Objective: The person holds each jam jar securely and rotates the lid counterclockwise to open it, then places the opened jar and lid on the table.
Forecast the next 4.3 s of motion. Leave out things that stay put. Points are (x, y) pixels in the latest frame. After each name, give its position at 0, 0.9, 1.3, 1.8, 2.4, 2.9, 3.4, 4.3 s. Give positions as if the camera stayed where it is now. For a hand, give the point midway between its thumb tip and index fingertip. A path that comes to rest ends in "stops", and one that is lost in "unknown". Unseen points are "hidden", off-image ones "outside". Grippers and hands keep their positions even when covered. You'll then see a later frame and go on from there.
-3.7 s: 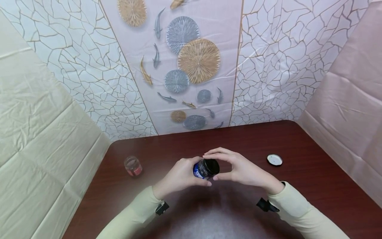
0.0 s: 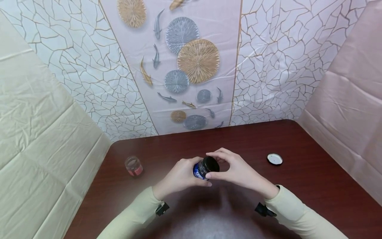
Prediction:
black jar lid with white inside: (211, 165) (211, 166) (212, 164) (211, 165) (213, 166) (215, 166) (223, 158) (251, 143)
right hand: (210, 164) (211, 166) (208, 161) (209, 164) (211, 167) (214, 166) (222, 158) (251, 142)

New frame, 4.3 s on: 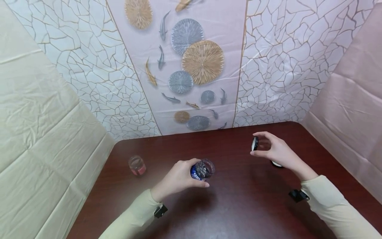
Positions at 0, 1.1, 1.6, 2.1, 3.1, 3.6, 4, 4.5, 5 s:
glass jam jar with blue label: (202, 170) (201, 170) (200, 169) (199, 169) (199, 168) (197, 168) (195, 166) (190, 161) (179, 151)
black jar lid with white inside: (255, 144) (255, 147) (252, 152) (249, 156) (250, 158) (252, 158) (254, 158) stops
left hand: (210, 173) (208, 172) (208, 172) (207, 171) (207, 171) (206, 171) (203, 169) (199, 163) (189, 152)
right hand: (255, 143) (256, 146) (253, 150) (250, 154) (252, 158) (255, 159) (257, 160) stops

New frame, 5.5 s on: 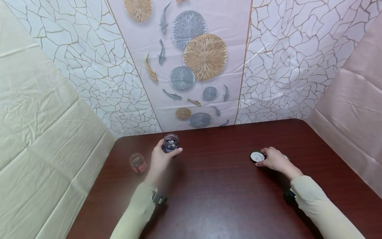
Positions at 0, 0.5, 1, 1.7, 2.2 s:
glass jam jar with blue label: (170, 144) (164, 144) (162, 146) (159, 147) (156, 145)
left hand: (180, 144) (173, 144) (171, 146) (167, 147) (163, 145)

